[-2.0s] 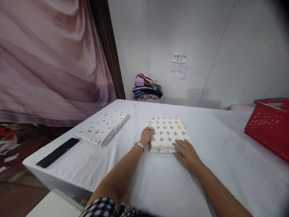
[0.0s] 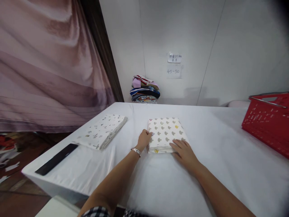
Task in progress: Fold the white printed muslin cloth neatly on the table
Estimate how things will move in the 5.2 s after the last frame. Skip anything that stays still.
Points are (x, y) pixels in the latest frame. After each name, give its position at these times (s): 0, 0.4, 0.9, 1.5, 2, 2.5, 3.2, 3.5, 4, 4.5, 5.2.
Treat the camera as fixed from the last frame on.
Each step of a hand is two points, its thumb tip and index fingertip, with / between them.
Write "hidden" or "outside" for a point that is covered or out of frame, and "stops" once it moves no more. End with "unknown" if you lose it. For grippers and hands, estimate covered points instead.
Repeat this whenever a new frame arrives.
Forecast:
left hand: (151, 133)/(149, 135) (151, 135)/(149, 138) (151, 140)/(149, 141) (157, 146)/(157, 148) (158, 146)/(158, 149) (161, 148)/(163, 146) (166, 149)/(169, 148) (166, 149)/(168, 149) (165, 149)/(167, 148) (162, 148)/(164, 147) (162, 147)/(163, 148)
right hand: (175, 152)/(170, 145) (175, 152)/(170, 145) (175, 153)/(170, 145) (175, 153)/(170, 145) (175, 153)/(170, 145) (175, 153)/(169, 144) (187, 140)/(186, 136) (187, 141)/(186, 135) (182, 145)/(178, 143) (181, 145)/(177, 142) (180, 147)/(175, 145)

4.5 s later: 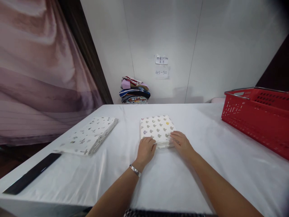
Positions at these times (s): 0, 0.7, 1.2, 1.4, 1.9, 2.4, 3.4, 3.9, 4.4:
left hand: (155, 144)/(157, 144) (155, 144)/(156, 145) (144, 137)/(144, 137) (145, 137)/(141, 138) (146, 138)/(142, 136) (154, 143)/(155, 143) (155, 143)/(156, 144) stops
right hand: (172, 140)/(169, 137) (171, 141)/(167, 140) (179, 135)/(176, 133) (179, 134)/(179, 133) (179, 135)/(178, 131) (172, 141)/(169, 140) (172, 141)/(169, 142) (171, 141)/(168, 142) (171, 142)/(167, 141)

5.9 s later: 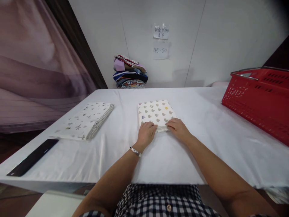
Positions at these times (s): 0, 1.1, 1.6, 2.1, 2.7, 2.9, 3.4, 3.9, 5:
folded white muslin cloth with gray and yellow print: (156, 115) (156, 116) (157, 116) (153, 117) (153, 117) (154, 117) (154, 116) (155, 116) (163, 116)
left hand: (155, 128)/(158, 127) (145, 123)/(145, 122) (143, 124)/(140, 119) (143, 125)/(141, 121) (143, 126)/(141, 125) (143, 126)/(141, 129) (144, 126)/(142, 130) (144, 125)/(141, 126) (154, 133)/(155, 133)
right hand: (168, 126)/(164, 126) (174, 120)/(173, 117) (175, 122)/(176, 115) (165, 118)/(164, 111) (144, 112)/(141, 111) (139, 113)/(137, 111) (136, 118)/(134, 115) (163, 114)/(162, 108) (159, 134)/(155, 125)

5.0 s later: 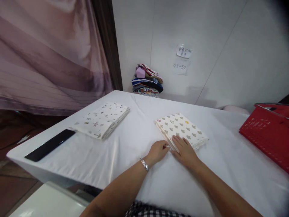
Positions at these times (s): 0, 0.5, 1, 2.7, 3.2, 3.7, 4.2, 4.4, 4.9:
left hand: (168, 148)/(169, 148) (164, 139)/(164, 138) (163, 133)/(163, 133) (167, 130)/(165, 133) (165, 129)/(165, 131) unknown
right hand: (173, 150)/(170, 139) (181, 148)/(175, 141) (184, 148)/(178, 141) (178, 149)/(175, 142) (179, 133)/(177, 131) (173, 126)/(174, 121) (166, 123)/(167, 118) stops

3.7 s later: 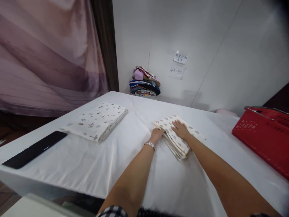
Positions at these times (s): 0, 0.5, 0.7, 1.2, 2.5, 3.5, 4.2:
right hand: (172, 127)/(172, 123) (166, 124)/(166, 119) (163, 124)/(164, 120) (165, 124)/(165, 120) (180, 144)/(173, 135) (185, 151)/(175, 144) (168, 133)/(168, 135)

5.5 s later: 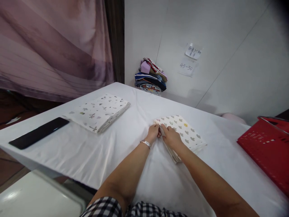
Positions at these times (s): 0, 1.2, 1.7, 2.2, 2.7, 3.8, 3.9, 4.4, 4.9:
right hand: (164, 136)/(162, 125) (170, 132)/(167, 124) (170, 133)/(165, 125) (167, 133)/(164, 126) (167, 132)/(164, 129) (169, 133)/(165, 127) (168, 133)/(165, 128) (172, 128)/(170, 126) (173, 127)/(174, 123)

